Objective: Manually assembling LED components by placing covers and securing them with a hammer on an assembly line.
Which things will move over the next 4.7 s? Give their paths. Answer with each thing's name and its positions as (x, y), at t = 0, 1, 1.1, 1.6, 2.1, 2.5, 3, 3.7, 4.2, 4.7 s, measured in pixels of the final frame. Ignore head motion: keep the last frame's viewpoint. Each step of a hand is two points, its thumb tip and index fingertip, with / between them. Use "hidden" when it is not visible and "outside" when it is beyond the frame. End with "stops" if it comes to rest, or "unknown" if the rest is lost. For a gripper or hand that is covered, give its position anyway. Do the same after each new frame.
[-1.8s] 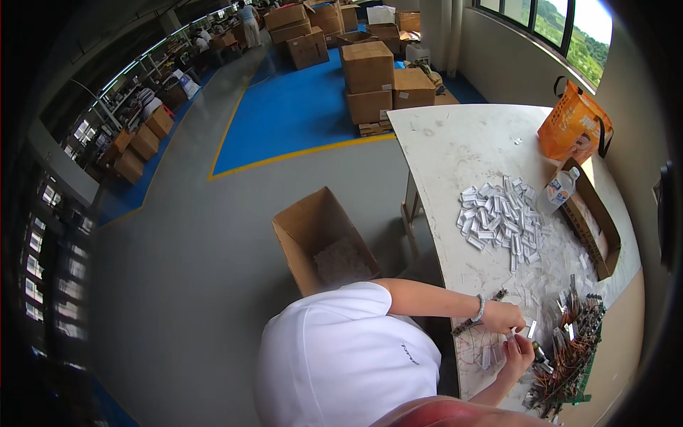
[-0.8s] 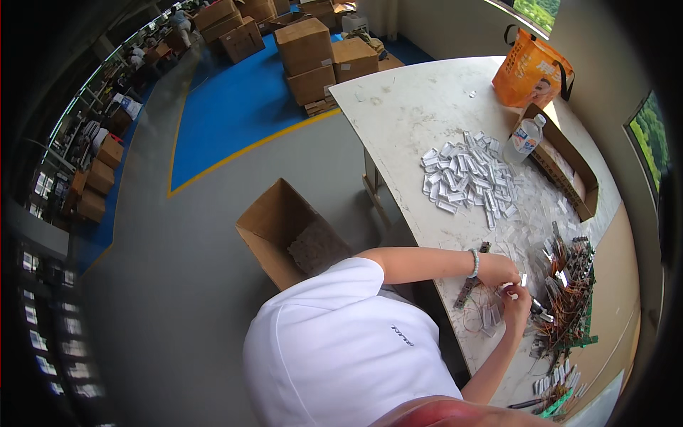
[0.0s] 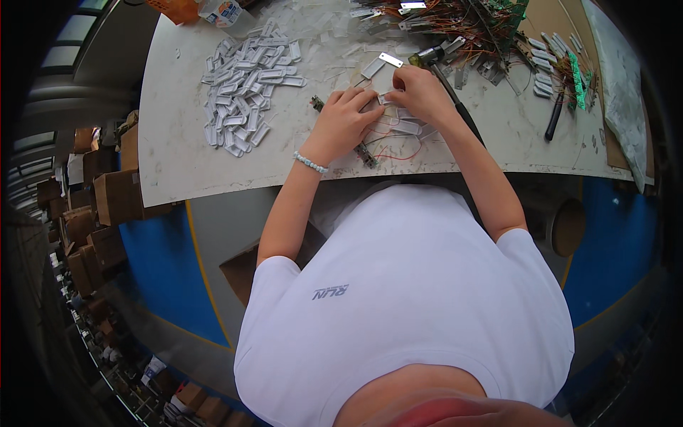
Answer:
black-handled mallet with yellow face: (452, 94) (452, 94) (452, 94) (452, 94) (452, 94) (452, 94) (445, 100) (449, 110) (448, 84) (468, 110)
narrow circuit board with wired LEDs: (345, 133) (345, 133) (345, 133) (345, 133) (345, 133) (345, 133) (345, 133) (345, 133) (345, 133) (365, 42)
clear plastic cover: hidden (376, 41) (371, 38) (389, 92) (388, 95) (388, 93) (388, 93) (388, 93) (388, 93) hidden
left hand: (367, 122)/(382, 109) (372, 129)/(387, 109) (371, 126)/(387, 107) (369, 126)/(385, 107) (369, 127)/(385, 107) (368, 126)/(384, 107) (371, 126)/(386, 107) (368, 125)/(386, 106) (310, 145)/(317, 127) (297, 156)/(297, 139)
right hand: (390, 96)/(400, 89) (381, 48)/(382, 43) (377, 49)/(378, 42) (400, 94)/(397, 89) (396, 97)/(393, 89) (459, 100)/(469, 89) (459, 113)/(455, 108) (458, 120)/(457, 111) (444, 103)/(446, 89) (375, 76)/(371, 47)

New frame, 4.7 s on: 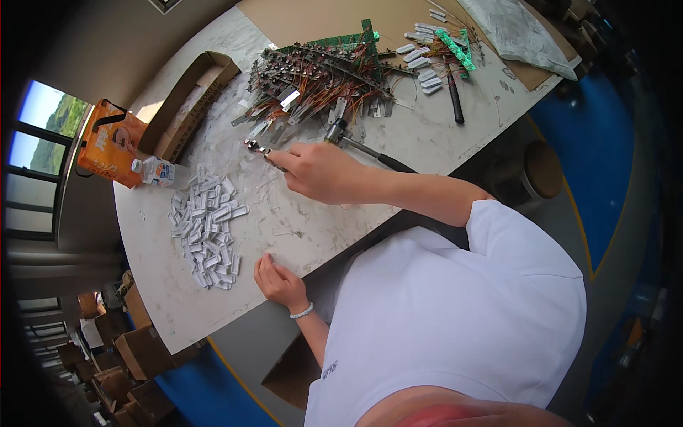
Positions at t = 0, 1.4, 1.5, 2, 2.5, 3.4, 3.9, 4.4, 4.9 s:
narrow green circuit board with wired LEDs: hidden (330, 44) (327, 44) outside (277, 46) (280, 232) stops
white plastic LED housing: hidden hidden hidden hidden hidden (210, 244) (344, 203) (350, 184) (345, 199)
left hand: (274, 266)/(267, 253) (276, 263)/(270, 252) (278, 262)/(271, 252) (279, 259)/(270, 248) (284, 251)/(277, 240) (222, 246)/(213, 239) (320, 207)/(317, 199) (332, 198)/(329, 189) (335, 205)/(327, 195)
right hand: (292, 178)/(277, 157) (326, 52)/(336, 46) (324, 53)/(332, 45) (288, 0)/outside (298, 52)/(292, 30) (309, 230)/(298, 220) (351, 196)/(341, 189) (360, 172)/(351, 166) (348, 192)/(340, 188)

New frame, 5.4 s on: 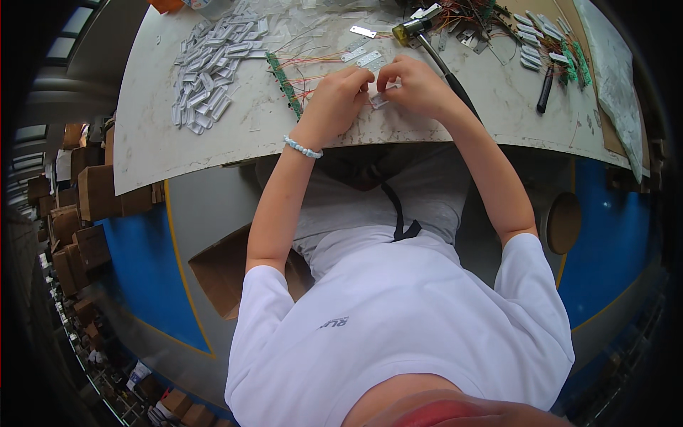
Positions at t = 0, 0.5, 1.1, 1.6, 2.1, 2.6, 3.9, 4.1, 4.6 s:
black-handled mallet with yellow face: (450, 77) (450, 77) (450, 77) (450, 77) (450, 77) (450, 77) (448, 77) (458, 75) (453, 94)
white plastic LED housing: (380, 100) (385, 104) (386, 100) (378, 84) stops
clear plastic cover: hidden hidden hidden (360, 9) (385, 84) (382, 86) (375, 85) stops
left hand: (365, 91)/(370, 79) (372, 112)/(377, 99) (378, 135)/(377, 115) (384, 120)/(380, 102) stops
right hand: (386, 94)/(381, 90) (389, 102)/(395, 92) (387, 93)/(393, 82) (375, 16)/(364, 2) (403, 82)/(397, 73) (398, 88)/(387, 76) (442, 80)/(452, 60) (456, 83)/(453, 76) (458, 122)/(454, 96)

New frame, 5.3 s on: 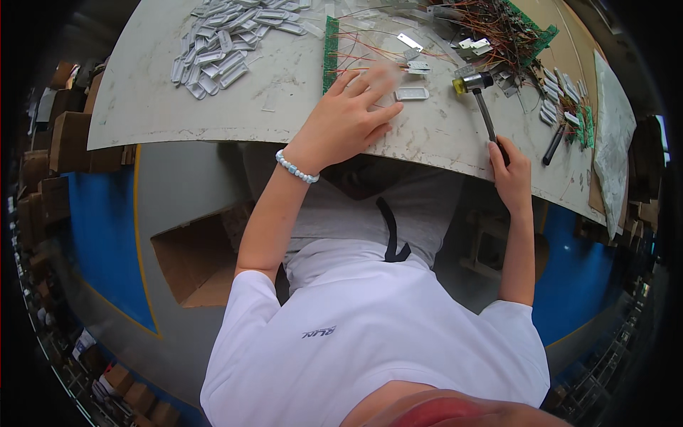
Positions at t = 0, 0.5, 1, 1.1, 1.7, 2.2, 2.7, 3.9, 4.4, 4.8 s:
white plastic LED housing: hidden (229, 59) (441, 103) (452, 92) (455, 102) (431, 86) (420, 81) (424, 95) (419, 90) (419, 90)
left hand: (388, 121)/(400, 106) (237, 74)/(237, 57) (433, 112)/(433, 93) (426, 79)/(421, 65) (395, 78)/(395, 72) (401, 78)/(404, 61) (396, 75)/(399, 61) (394, 94)/(403, 84) (393, 116)/(398, 99) (396, 120)/(400, 102)
right hand: (491, 144)/(491, 140) (502, 128)/(507, 117) (428, 118)/(431, 100) (445, 107)/(447, 94) (456, 101)/(452, 94) (421, 85)/(418, 77) (416, 78)/(421, 78) (410, 84)/(420, 79) (410, 61)/(415, 58) (408, 26)/(412, 22)

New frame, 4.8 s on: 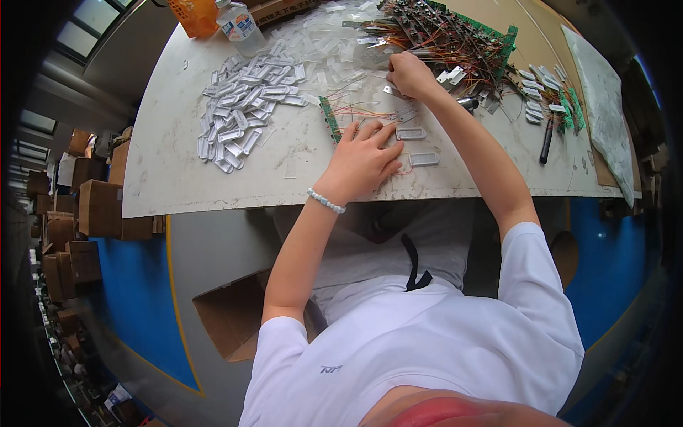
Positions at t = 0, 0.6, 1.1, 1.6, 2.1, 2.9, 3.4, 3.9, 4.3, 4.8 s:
black-handled mallet with yellow face: (470, 106) (470, 106) (470, 106) (470, 106) (470, 106) (470, 106) (487, 148) (473, 147) (469, 147) (485, 138)
clear plastic cover: (388, 70) (412, 111) (408, 130) stops
left hand: (399, 163)/(399, 146) (398, 162)/(400, 143) (396, 163)/(400, 143) (391, 162)/(400, 144) (391, 164)/(400, 145) (390, 163)/(402, 144) (391, 162)/(400, 143) (389, 162)/(400, 142) (388, 162)/(400, 144) (383, 141)/(392, 120)
right hand: (391, 73)/(394, 68) (415, 115)/(412, 107) (412, 135)/(409, 124) (412, 136)/(410, 124) (414, 136)/(410, 124) (410, 138)/(409, 126) (494, 171)/(494, 156) (478, 158)/(478, 150) (473, 160)/(472, 146) (490, 154)/(494, 145)

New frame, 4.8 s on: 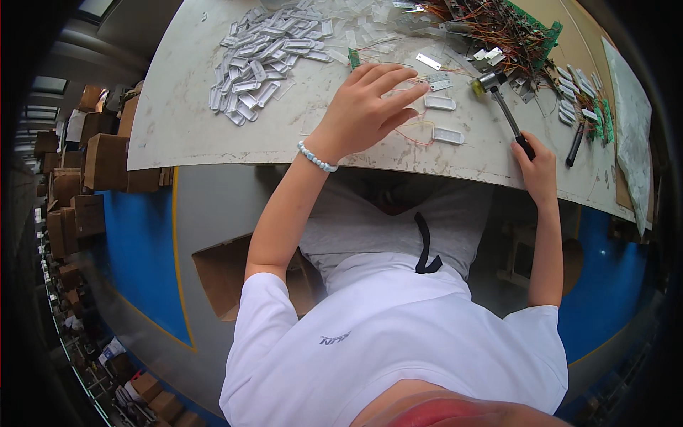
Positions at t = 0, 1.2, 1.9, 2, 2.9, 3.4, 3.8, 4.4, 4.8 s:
black-handled mallet with yellow face: (513, 125) (491, 84) stops
white plastic LED housing: hidden (391, 90) (475, 74) (462, 70) (404, 57) (406, 67) (408, 66) stops
left hand: (406, 110)/(419, 89) (383, 98)/(390, 88) (409, 75)/(402, 71) (413, 71)/(407, 68) (390, 55)/(393, 47) (391, 59)/(394, 53) (392, 76)/(392, 71) (388, 86)/(398, 79) (386, 89)/(403, 80)
right hand: (515, 143)/(520, 134) (391, 87)/(375, 83) (483, 73)/(480, 67) (470, 68)/(467, 61) (408, 55)/(408, 53) (409, 63)/(411, 59) (407, 63)/(412, 59) (393, 23)/(393, 12) (389, 2)/outside

